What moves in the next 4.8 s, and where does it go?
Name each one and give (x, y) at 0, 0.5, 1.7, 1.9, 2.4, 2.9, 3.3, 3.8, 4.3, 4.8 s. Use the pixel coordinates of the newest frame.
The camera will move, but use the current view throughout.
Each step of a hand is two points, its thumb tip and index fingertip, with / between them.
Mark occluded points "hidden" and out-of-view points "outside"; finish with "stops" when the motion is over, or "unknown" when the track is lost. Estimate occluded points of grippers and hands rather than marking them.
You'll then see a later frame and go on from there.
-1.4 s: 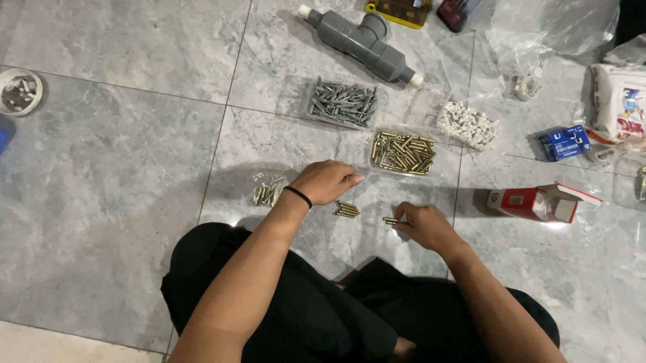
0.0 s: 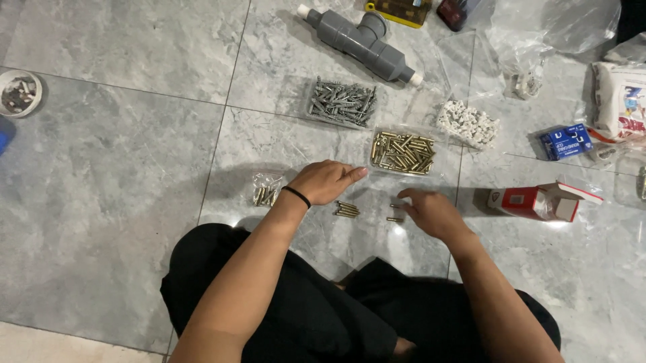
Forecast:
brass pin: hidden hidden (414, 200) (411, 203) (400, 204) (396, 208) (395, 213) stops
brass pin: hidden hidden hidden hidden hidden hidden hidden (406, 200) (399, 205) (396, 210)
left hand: (366, 165)/(353, 180) (366, 165)/(354, 180) (366, 167)/(343, 193) stops
right hand: (404, 204)/(399, 194) (400, 208)/(400, 206) (413, 203)/(407, 193) (413, 199)/(405, 195) (403, 202)/(399, 198) (398, 208)/(395, 200) (394, 213)/(392, 206) (401, 201)/(398, 195) (391, 207)/(391, 201) (415, 204)/(410, 182)

